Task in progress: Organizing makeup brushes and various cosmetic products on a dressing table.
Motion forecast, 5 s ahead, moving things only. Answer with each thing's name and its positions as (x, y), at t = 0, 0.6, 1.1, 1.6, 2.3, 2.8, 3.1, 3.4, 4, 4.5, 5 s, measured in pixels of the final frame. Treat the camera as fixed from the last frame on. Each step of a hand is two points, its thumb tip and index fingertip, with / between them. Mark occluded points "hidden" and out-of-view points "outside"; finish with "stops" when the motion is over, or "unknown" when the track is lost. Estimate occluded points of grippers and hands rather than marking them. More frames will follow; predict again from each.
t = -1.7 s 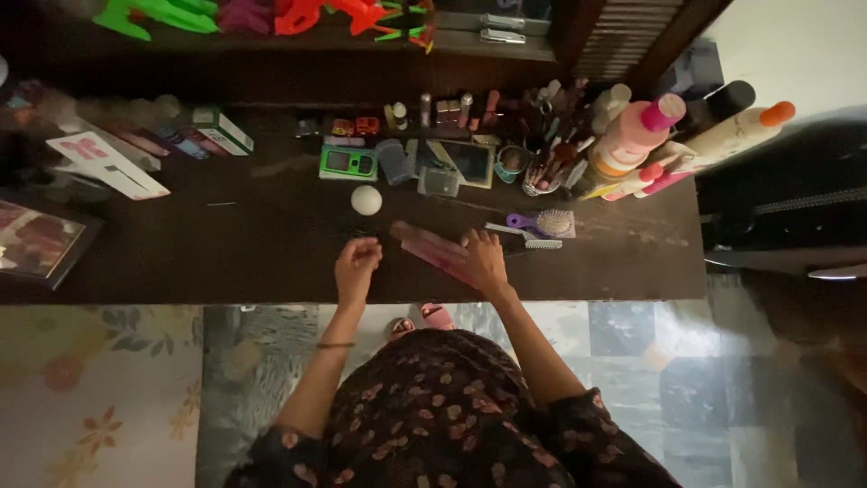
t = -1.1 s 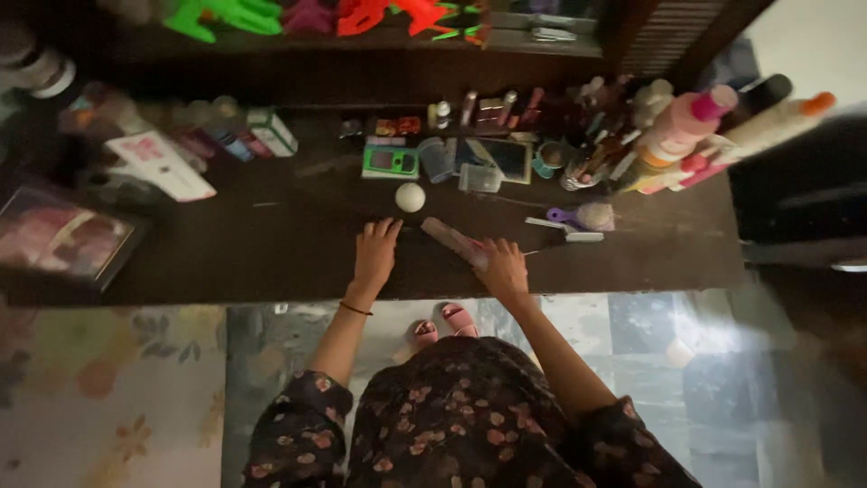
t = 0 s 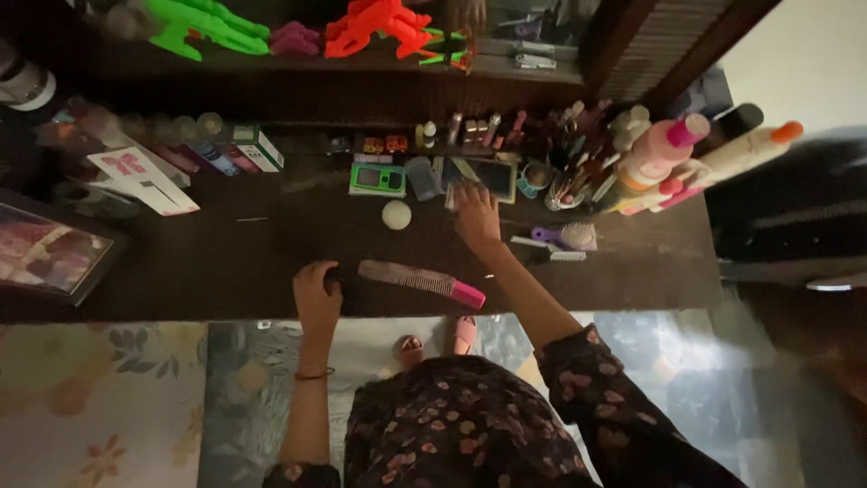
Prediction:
black comb: (312, 270) (298, 251) (298, 251) (298, 251) (298, 251) (298, 251) (298, 251) (298, 251) (298, 251) (298, 251) hidden
bluish translucent container: (423, 178) (425, 169) (412, 207) (365, 220) (352, 241) (355, 220) (364, 227) stops
flat screen protector package: (484, 176) (484, 176) (484, 176) (484, 176) (460, 174) (462, 173) (465, 138) (464, 168) (457, 177) (417, 171) (318, 270)
green toy phone on card: (378, 179) (378, 179) (378, 179) (378, 179) (378, 179) (378, 179) (378, 179) (386, 172) (380, 172) (279, 213) (282, 301)
left hand: (332, 281)/(334, 264) (416, 193)/(407, 161) (422, 228)/(402, 194) (386, 234)/(352, 212) (351, 242)/(339, 233) (375, 227)/(350, 202) (371, 186)/(353, 177) (394, 179)/(353, 169) (393, 175)/(358, 171) (299, 221)/(295, 208) (300, 303)/(301, 313)
right hand: (456, 214)/(456, 189) (451, 199)/(449, 172) (502, 180)/(501, 176) (510, 165)/(510, 168) (474, 196)/(472, 162) (475, 173)/(474, 156) (493, 163)/(494, 146) (490, 179)/(495, 171) (481, 190)/(489, 184) (447, 190)/(446, 182) (309, 208)/(309, 211)

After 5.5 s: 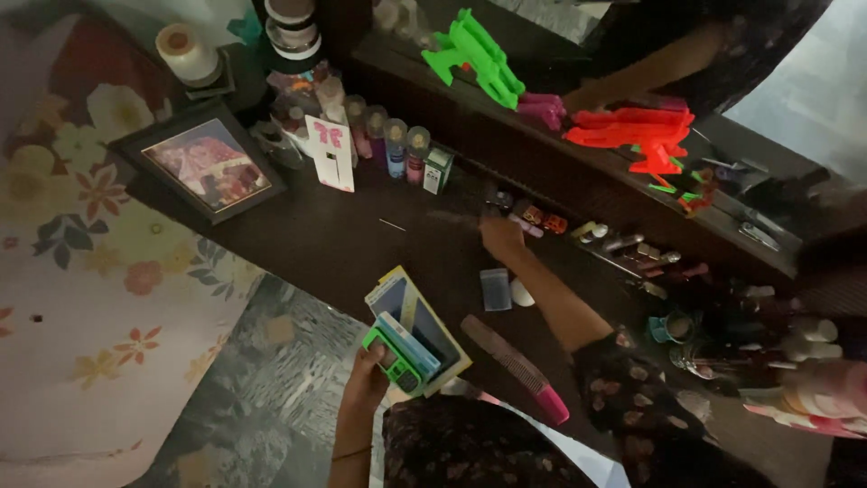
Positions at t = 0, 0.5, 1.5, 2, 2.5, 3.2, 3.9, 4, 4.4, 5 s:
flat screen protector package: (417, 327) (426, 307) (516, 162) stops
green toy phone on card: (400, 355) (409, 333) (480, 218) (491, 204) (489, 207) (491, 202) (490, 194) (485, 199) (483, 187) (478, 185)
left hand: (380, 345)/(388, 337) (390, 327)/(392, 319) (473, 225)/(462, 220) (487, 206)/(477, 200) (487, 214)/(474, 189) (487, 207)/(483, 187) (480, 217)/(469, 182) (481, 219)/(464, 193) (479, 210)/(464, 187) (474, 210)/(461, 193)
right hand: (490, 229)/(491, 224) (475, 187)/(473, 182) (519, 180)/(525, 176) (518, 188)/(522, 168) (503, 223)/(513, 193) (520, 210)/(517, 194) (491, 219)/(517, 200) (489, 220)/(516, 199) (493, 218)/(501, 201) (505, 218)/(509, 199)

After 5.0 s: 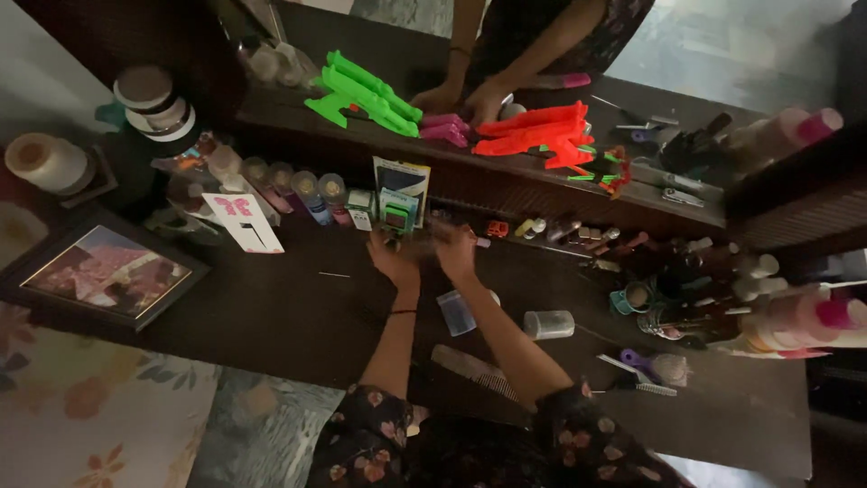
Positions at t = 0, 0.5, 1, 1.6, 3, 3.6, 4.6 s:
small lilac tube: (481, 241) (481, 241) (477, 242) (467, 238) (425, 220) (426, 220) (415, 223)
left hand: (403, 238)/(384, 225) (412, 236)/(406, 240) (452, 231)/(456, 229) (435, 241)/(433, 242) (384, 261)/(397, 250) (392, 262)/(401, 255) (387, 273)/(380, 264)
right hand: (435, 237)/(433, 217) (479, 226)/(473, 217) (495, 239)/(489, 225) (488, 255)/(487, 235) (436, 234)/(437, 219) (428, 234)/(432, 222) (430, 237)/(430, 232)

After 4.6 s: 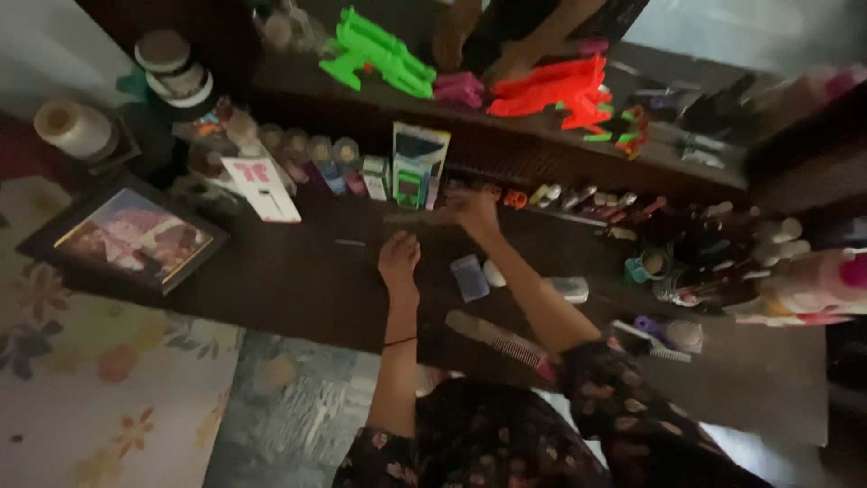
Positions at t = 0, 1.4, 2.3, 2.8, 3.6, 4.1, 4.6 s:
thin white stick: (349, 243) (391, 231) (576, 297) (814, 356) (737, 310) hidden hidden
left hand: (409, 240)/(403, 232) (387, 226)/(389, 222) (564, 285)/(567, 294) (553, 308)/(555, 311) (554, 301)/(555, 301) (600, 320)/(568, 276) (629, 330)/(598, 277)
right hand: (452, 206)/(452, 201) (531, 320)/(525, 307) (585, 312)/(588, 299) (789, 346)/(816, 351) (731, 313)/(732, 312) (701, 364)/(710, 335) (658, 354)/(653, 338)

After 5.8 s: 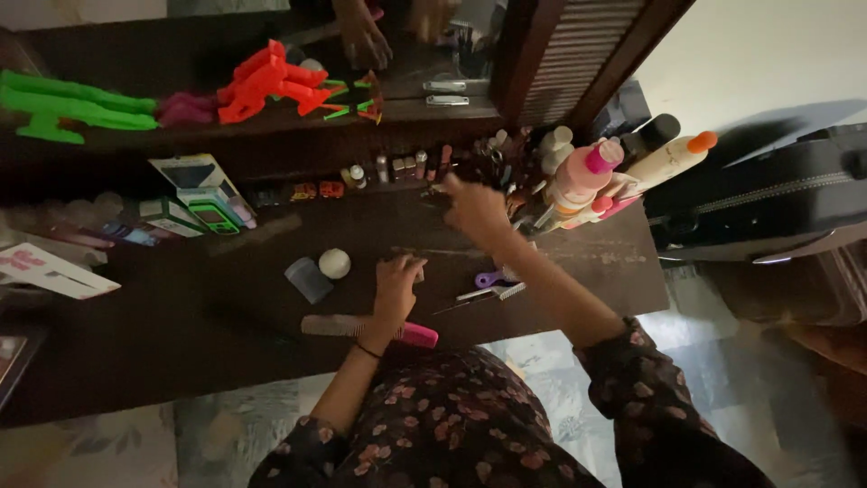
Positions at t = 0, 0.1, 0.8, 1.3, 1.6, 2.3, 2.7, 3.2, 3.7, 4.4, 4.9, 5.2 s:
clear plastic container: (405, 264) (406, 265) (410, 267) (410, 271) (414, 268) (444, 265) (449, 282) (458, 277) (470, 274) (487, 304) (453, 291) (435, 276)
bluish translucent container: (309, 281) (309, 281) (309, 281) (309, 281) (309, 281) (309, 281) (309, 281) (286, 266) (406, 234) (417, 228) (395, 229) (393, 225)
left hand: (406, 284)/(423, 262) (407, 285)/(424, 262) (410, 285)/(428, 261) (413, 279)/(424, 258) (410, 271)/(412, 245) (400, 269)/(422, 276) (347, 268)/(338, 262) (296, 266)/(265, 257) (420, 246)/(402, 216) (406, 231)/(420, 192) (363, 223)/(415, 207) (367, 225)/(409, 203)
right hand: (453, 211)/(453, 184) (469, 190)/(471, 180) (517, 146)/(531, 150) (512, 198)/(509, 184) (494, 261)/(499, 262) (451, 273)/(453, 254) (443, 295)/(459, 262) (450, 289)/(469, 258) (462, 287)/(480, 250) (483, 318)/(503, 285) (448, 307)/(459, 271) (429, 289)/(440, 266)

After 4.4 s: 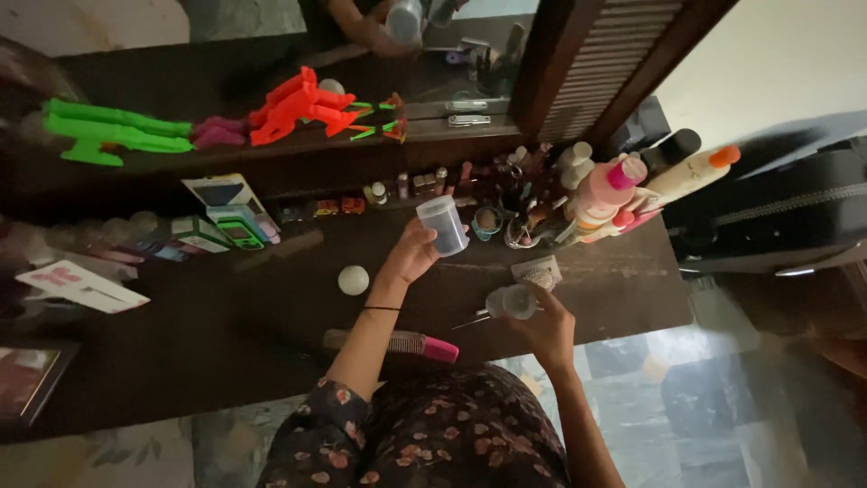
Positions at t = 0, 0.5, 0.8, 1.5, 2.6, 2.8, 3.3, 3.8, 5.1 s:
clear plastic container: (511, 302) (477, 289) (458, 275) (486, 268) (481, 188) (484, 188) stops
bluish translucent container: (443, 226) (422, 227) (420, 223) (453, 216) (469, 209) (473, 212) (475, 202) stops
white ball: (354, 279) (354, 279) (354, 279) (354, 279) (354, 279) (354, 279) (364, 271) (372, 264) (463, 262)
left hand: (433, 228)/(445, 191) (392, 220)/(442, 205) (397, 222)/(436, 201) (464, 231)/(451, 201) (478, 220)/(466, 191) (477, 223)/(462, 187) (391, 242)/(364, 208) (384, 269)/(370, 250) (455, 268)/(457, 240)
right hand: (507, 316)/(527, 284) (472, 305)/(483, 269) (452, 288)/(463, 265) (483, 285)/(496, 250) (480, 198)/(492, 161) (495, 211)/(500, 173) (532, 284)/(535, 278) (444, 292)/(442, 277) (461, 288)/(472, 237)

